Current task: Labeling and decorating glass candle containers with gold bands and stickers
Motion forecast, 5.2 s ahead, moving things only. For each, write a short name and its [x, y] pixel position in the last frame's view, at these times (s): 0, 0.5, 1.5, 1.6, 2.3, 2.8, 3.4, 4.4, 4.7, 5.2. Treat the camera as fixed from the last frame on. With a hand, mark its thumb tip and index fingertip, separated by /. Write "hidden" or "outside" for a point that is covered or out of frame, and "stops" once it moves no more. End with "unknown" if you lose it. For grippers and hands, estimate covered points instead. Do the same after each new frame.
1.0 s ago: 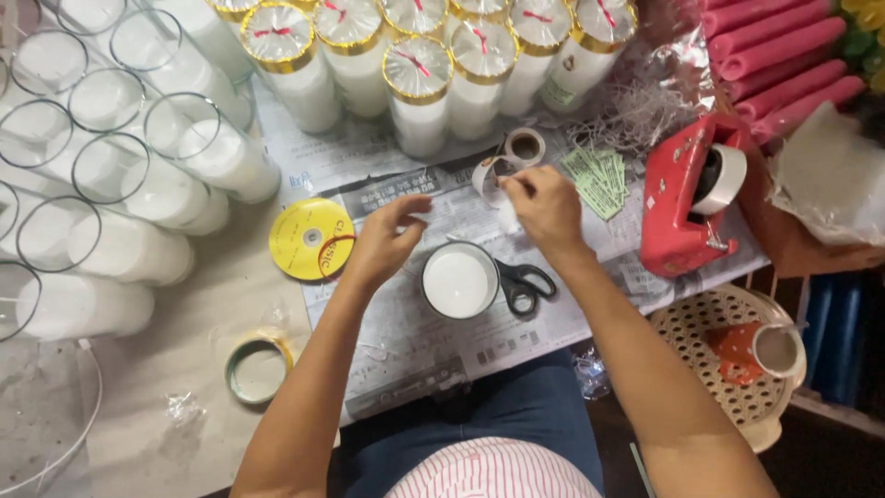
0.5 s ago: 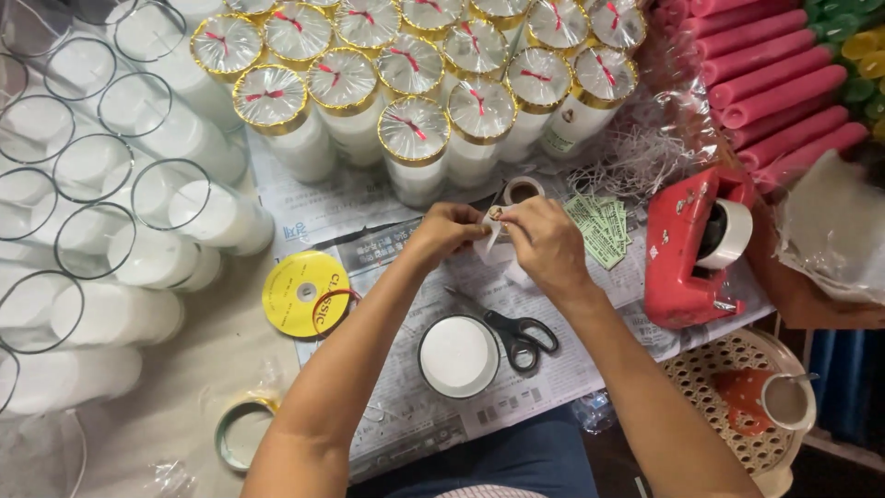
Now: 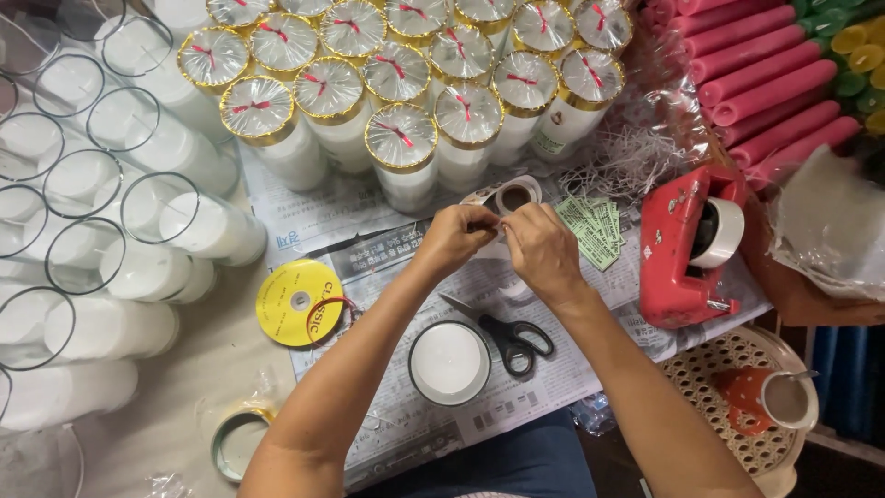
glass jar with white candle: [449, 362] [449, 362] [449, 362] [449, 362] [456, 388] [449, 392] [444, 373] [447, 344] [443, 356] [441, 361]
sticker roll with white backing strip: [510, 199] [502, 206] [494, 214] stops
small oval sticker: [514, 221] [549, 224] [506, 380] [549, 399] [472, 392] [458, 384] hidden hidden hidden hidden
left hand: [495, 231]/[501, 223] [466, 229]/[468, 212] [417, 414]/[425, 380] [393, 408]/[393, 343] [431, 344]/[467, 326] [430, 346]/[457, 332] [445, 378]/[450, 316] [453, 388]/[423, 312] [433, 392]/[411, 320] [277, 343]/[278, 331]
right hand: [506, 227]/[505, 226] [554, 225]/[546, 223] [525, 381]/[529, 385] [569, 406]/[568, 410] [486, 390]/[485, 390] [464, 381]/[466, 379] [436, 401]/[466, 313] [470, 334]/[470, 316] [491, 330]/[491, 328] [524, 421]/[517, 418]

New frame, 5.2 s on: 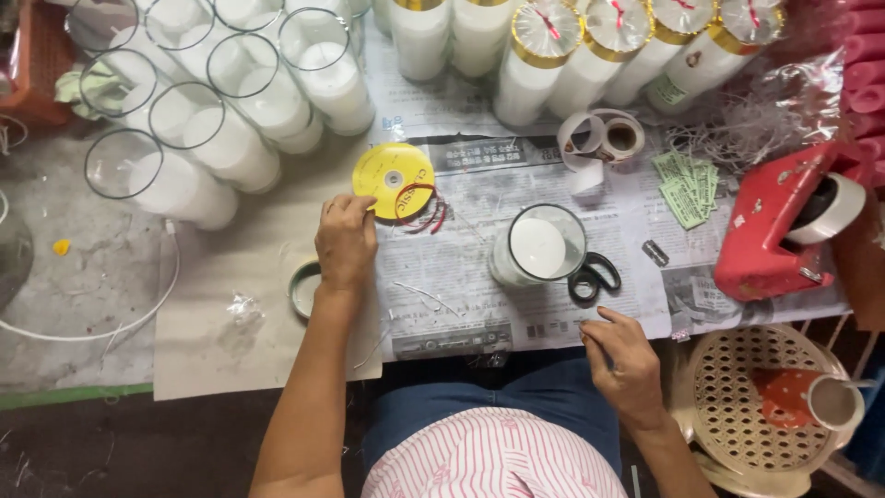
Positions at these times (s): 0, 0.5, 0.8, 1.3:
gold tape roll: [307, 290] [324, 291] [437, 347] [502, 358]
left hand: [369, 212]/[372, 201] [331, 326]/[324, 319] [410, 365]/[418, 354] [472, 358]/[482, 355]
right hand: [587, 335]/[582, 329] [547, 358]/[545, 350] [520, 347]/[503, 325] [542, 358]/[520, 350]

